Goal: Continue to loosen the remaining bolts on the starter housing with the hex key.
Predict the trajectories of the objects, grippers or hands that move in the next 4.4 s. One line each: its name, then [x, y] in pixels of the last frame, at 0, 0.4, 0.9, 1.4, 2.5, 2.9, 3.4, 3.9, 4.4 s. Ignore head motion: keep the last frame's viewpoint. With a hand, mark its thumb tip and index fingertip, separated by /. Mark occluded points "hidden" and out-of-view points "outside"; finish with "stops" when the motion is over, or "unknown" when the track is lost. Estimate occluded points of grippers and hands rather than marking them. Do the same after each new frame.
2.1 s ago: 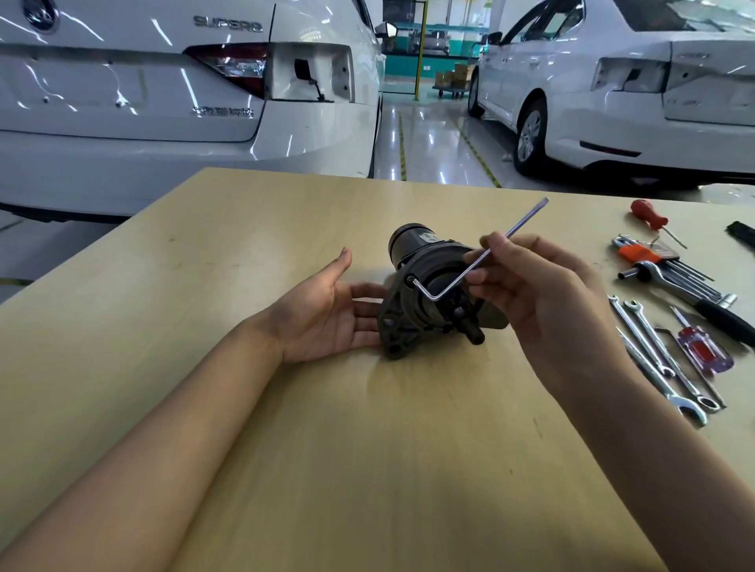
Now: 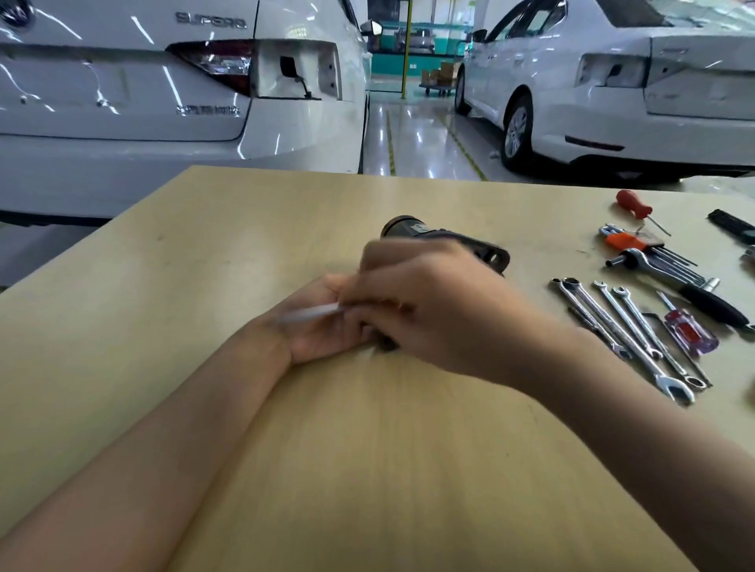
silver L-shaped hex key: [330, 310] [485, 254] [480, 253] [479, 254] [337, 328] [427, 232] [477, 251] stops
left hand: [396, 278]/[420, 284] [395, 275]/[403, 254] [395, 277]/[400, 253] [395, 275]/[399, 256] [353, 252]/[392, 261] [351, 231]/[397, 256] stops
right hand: [369, 295]/[363, 295] [491, 242]/[491, 247] [485, 244]/[491, 250] [486, 242]/[493, 250] [358, 294]/[337, 303] [412, 272]/[411, 255] [480, 241]/[483, 246] stops

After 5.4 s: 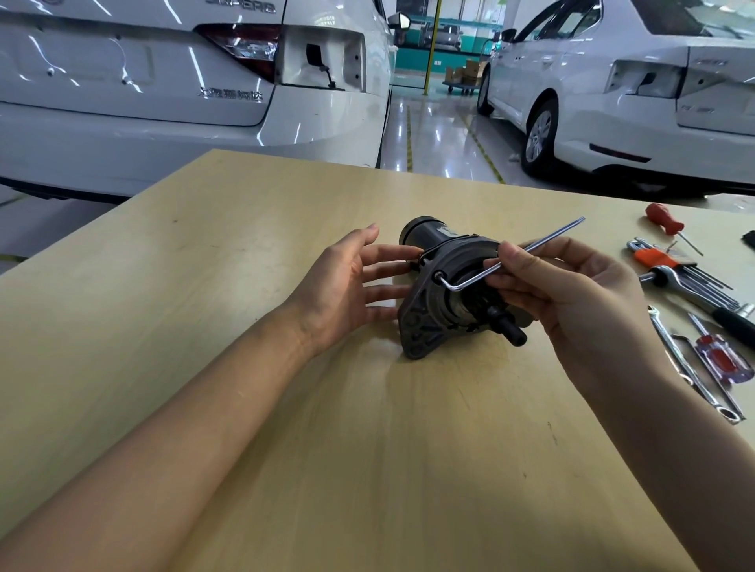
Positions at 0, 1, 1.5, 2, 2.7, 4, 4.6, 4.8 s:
silver L-shaped hex key: [510, 258] [485, 232] [511, 258] [507, 256] [395, 365] [407, 212] [493, 229] [508, 254]
left hand: [379, 230]/[423, 260] [382, 228]/[423, 260] [387, 231]/[426, 257] [386, 231]/[424, 261] [359, 211]/[422, 262] [367, 218]/[418, 270] stops
right hand: [510, 245]/[519, 251] [472, 257]/[473, 250] [517, 251]/[513, 257] [515, 245]/[513, 250] [399, 330]/[399, 361] [401, 247]/[402, 253] [483, 244]/[486, 242] [515, 242]/[515, 244]

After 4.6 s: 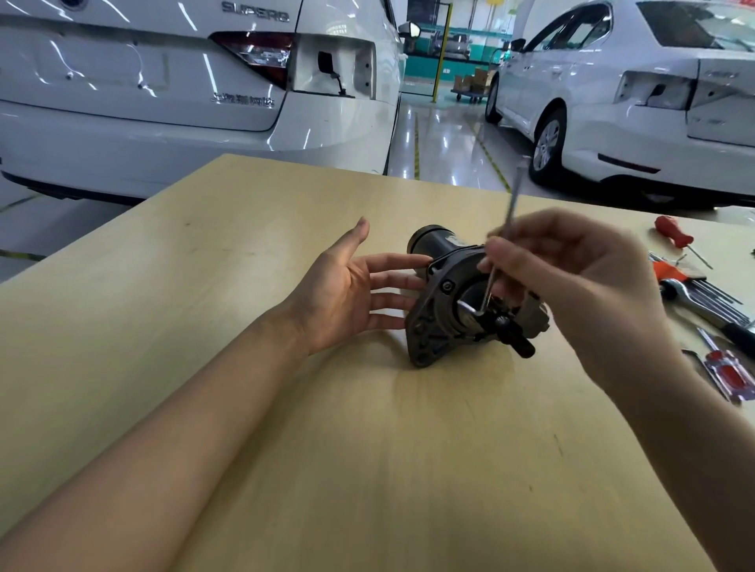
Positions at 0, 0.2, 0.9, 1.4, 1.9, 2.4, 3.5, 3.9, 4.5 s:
silver L-shaped hex key: [503, 242] [517, 266] [463, 230] [389, 292] [520, 252] [514, 255] [386, 322] [521, 258] [510, 247]
right hand: [493, 256]/[495, 254] [523, 254]/[524, 256] [445, 229]/[437, 199] [424, 291]/[418, 291] [516, 236]/[519, 248] [509, 240]/[516, 254] [417, 323]/[410, 327] [522, 249]/[520, 258] [495, 238]/[505, 239]

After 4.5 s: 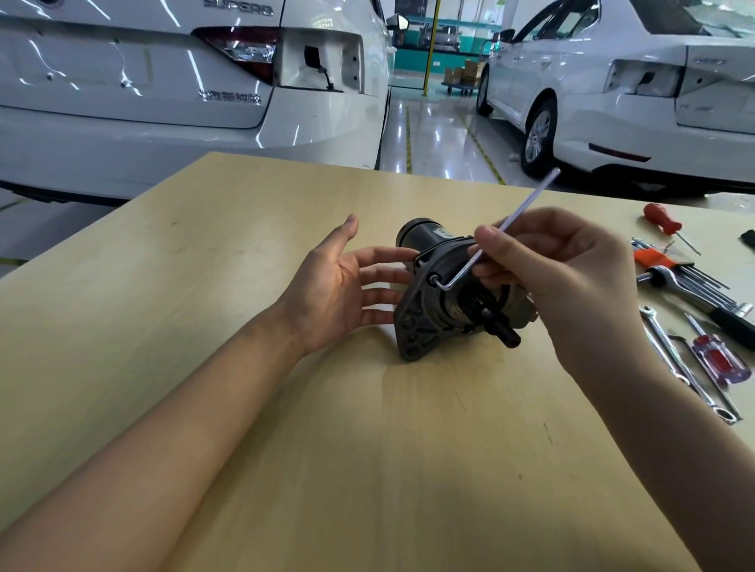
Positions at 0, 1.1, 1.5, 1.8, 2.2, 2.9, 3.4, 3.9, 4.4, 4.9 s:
silver L-shaped hex key: [493, 237] [509, 250] [505, 248] [503, 245] [503, 249] [380, 234] [441, 277] [508, 253] [506, 259] [502, 256]
right hand: [478, 228]/[488, 230] [508, 241]/[510, 258] [505, 238]/[505, 255] [496, 240]/[499, 256] [500, 238]/[498, 258] [394, 274]/[377, 277] [430, 284]/[425, 279] [509, 244]/[507, 249] stops

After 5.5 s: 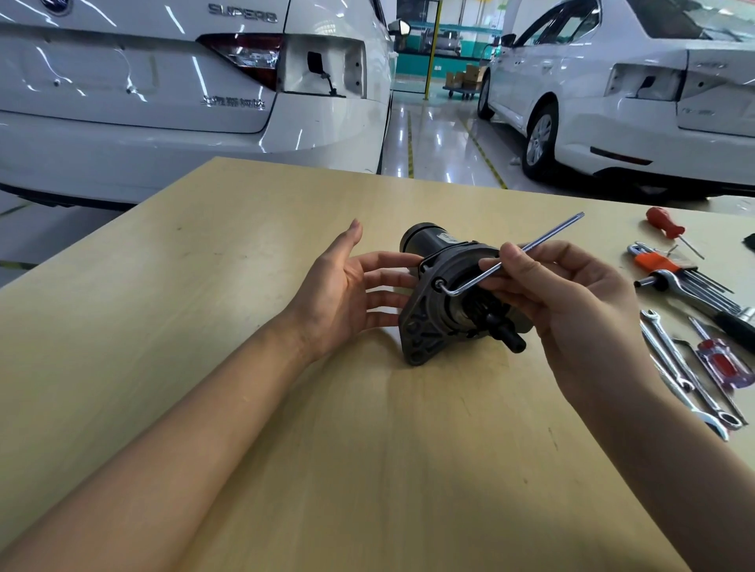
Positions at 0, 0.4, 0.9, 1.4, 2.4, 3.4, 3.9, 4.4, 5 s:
silver L-shaped hex key: [507, 262] [429, 225] [503, 246] [509, 324] [501, 333] [496, 326] [471, 317] [468, 312] [470, 325]
left hand: [362, 223]/[422, 268] [361, 223]/[419, 271] [357, 222]/[423, 269] [365, 228]/[424, 269] [469, 306]/[457, 340] [395, 257]/[425, 281] [380, 241]/[428, 261] stops
right hand: [512, 246]/[519, 257] [410, 250]/[405, 246] [498, 245]/[480, 257] [475, 318]/[493, 343] [463, 317]/[483, 338] [512, 351]/[511, 309] [476, 357]/[460, 348] [462, 328]/[418, 324] [523, 355]/[472, 355]

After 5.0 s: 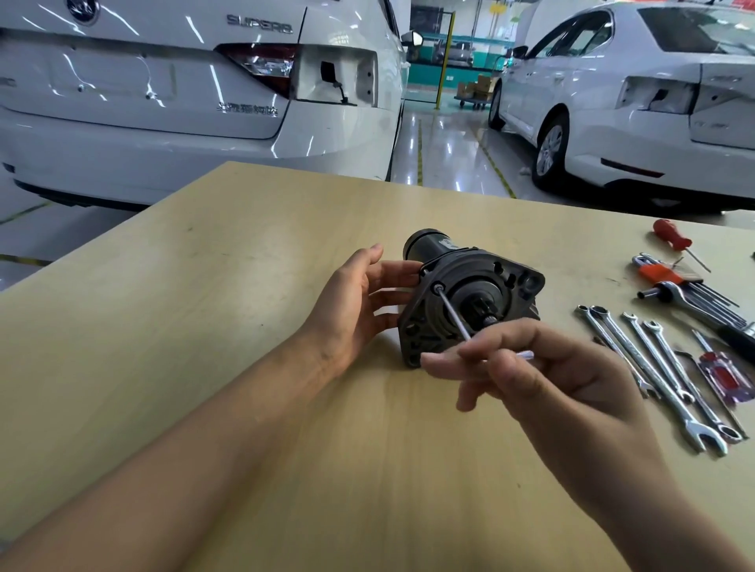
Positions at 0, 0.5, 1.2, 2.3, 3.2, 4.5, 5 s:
silver L-shaped hex key: [460, 327] [459, 328] [461, 328] [466, 337] [491, 290] [488, 273] [489, 278]
left hand: [381, 247]/[427, 272] [383, 249]/[426, 273] [381, 247]/[425, 272] [389, 249]/[424, 275] [431, 284]/[430, 243] [438, 281]/[435, 241] [438, 284]/[436, 246]
right hand: [509, 356]/[462, 356] [463, 377]/[443, 349] [477, 377]/[445, 325] [442, 372]/[450, 380] [470, 290]/[472, 309] [515, 246]/[493, 312] [465, 293]/[489, 302]

